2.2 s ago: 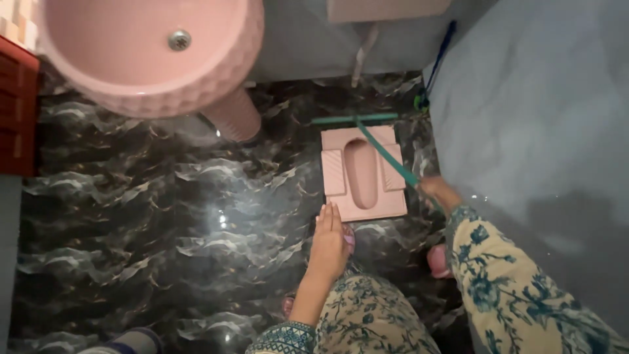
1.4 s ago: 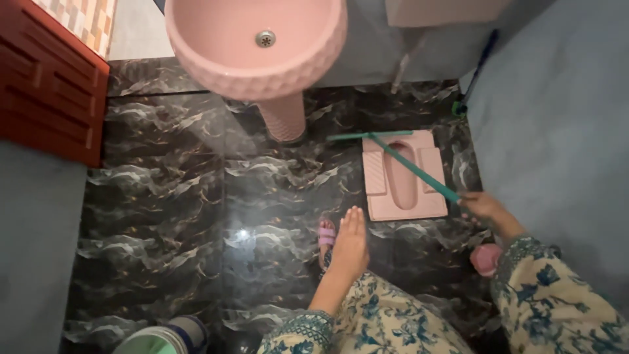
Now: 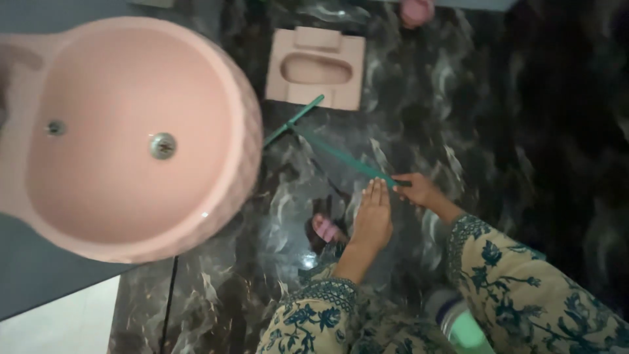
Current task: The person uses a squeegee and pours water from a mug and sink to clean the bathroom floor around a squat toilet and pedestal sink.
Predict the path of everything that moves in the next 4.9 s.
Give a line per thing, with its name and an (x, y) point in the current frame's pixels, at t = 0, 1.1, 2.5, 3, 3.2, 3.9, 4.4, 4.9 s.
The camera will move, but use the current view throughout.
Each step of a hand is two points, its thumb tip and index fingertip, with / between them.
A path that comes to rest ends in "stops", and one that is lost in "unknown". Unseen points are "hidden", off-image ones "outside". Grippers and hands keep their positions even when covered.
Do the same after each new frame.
teal long-handled floor squeegee: (339, 155) (436, 231) (490, 33) (496, 23) (481, 17) outside outside outside
left hand: (382, 212)/(381, 181) (437, 325)/(449, 280) (500, 15)/(497, 7) outside outside outside outside outside
right hand: (393, 189)/(391, 177) (482, 295)/(484, 281) (462, 67)/(477, 36) (473, 60)/(479, 55) (463, 51)/(469, 46) outside (413, 8)/(420, 5) (383, 11)/(389, 11)

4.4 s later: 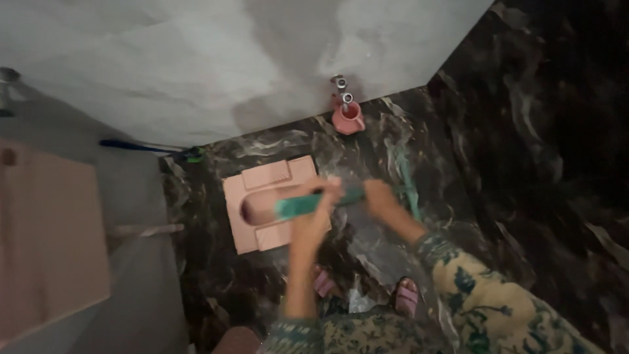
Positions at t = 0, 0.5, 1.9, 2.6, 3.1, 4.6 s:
teal long-handled floor squeegee: (356, 194) (328, 199) outside outside outside outside
left hand: (333, 185)/(335, 192) (301, 197)/(303, 201) outside outside outside outside
right hand: (362, 201)/(366, 195) (332, 201)/(338, 197) (437, 312)/(427, 307) outside outside outside

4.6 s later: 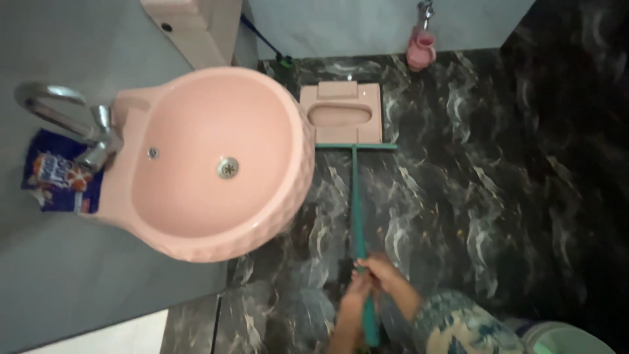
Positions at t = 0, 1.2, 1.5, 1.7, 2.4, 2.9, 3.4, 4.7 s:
teal long-handled floor squeegee: (358, 216) (447, 321) (416, 275) (395, 237) (386, 222) (357, 267) outside outside
left hand: (365, 281)/(372, 279) outside outside (442, 328)/(440, 311) (433, 277)/(430, 262) outside outside outside
right hand: (359, 259)/(357, 259) outside (442, 321)/(435, 314) (409, 273)/(403, 272) (417, 244)/(391, 222) (356, 324)/(342, 303) outside outside

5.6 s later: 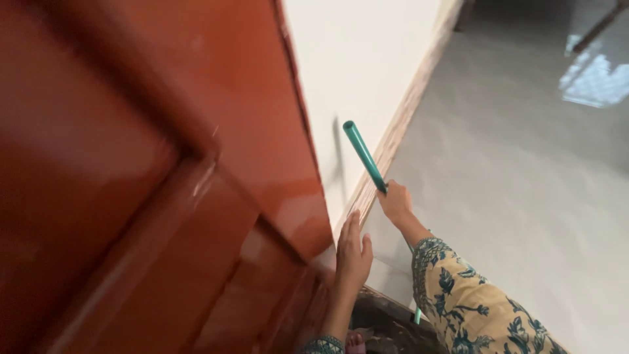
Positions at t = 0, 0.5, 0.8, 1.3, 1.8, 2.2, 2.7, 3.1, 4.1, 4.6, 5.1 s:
teal long-handled floor squeegee: (381, 187) (410, 272) stops
left hand: (366, 235)/(356, 211) (365, 250)/(348, 226) (333, 317)/(307, 302) outside outside outside outside outside outside outside outside
right hand: (376, 190)/(384, 188) (358, 214)/(360, 196) (331, 302)/(321, 268) outside outside outside outside outside outside outside outside

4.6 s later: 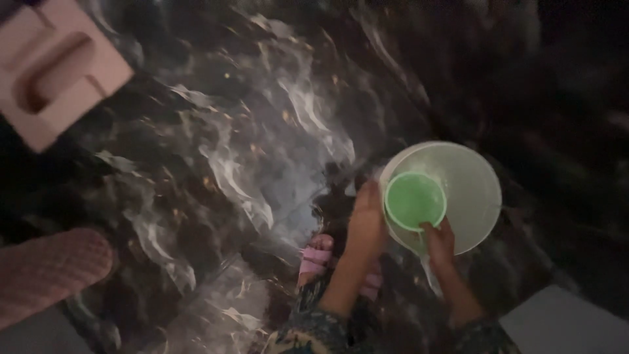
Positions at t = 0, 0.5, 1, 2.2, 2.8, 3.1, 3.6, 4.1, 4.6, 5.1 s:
light green plastic mug: (415, 202) outside hidden hidden hidden hidden hidden hidden hidden hidden
left hand: (379, 209)/(375, 181) (221, 310)/(220, 266) outside outside outside outside outside outside outside outside
right hand: (421, 224)/(434, 208) outside/(410, 280) outside unknown

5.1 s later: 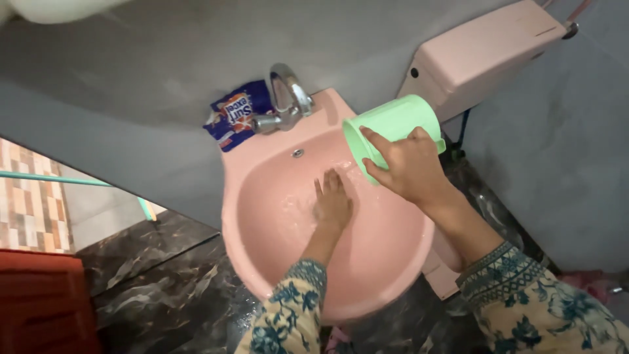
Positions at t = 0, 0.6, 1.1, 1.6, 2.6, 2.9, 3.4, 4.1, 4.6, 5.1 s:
light green plastic mug: (393, 134) (408, 281) outside outside outside outside outside outside outside outside
left hand: (350, 200)/(336, 173) (358, 296)/(359, 259) outside outside outside outside outside outside outside outside
right hand: (365, 161)/(362, 129) (389, 283)/(424, 261) outside outside outside outside outside outside outside outside

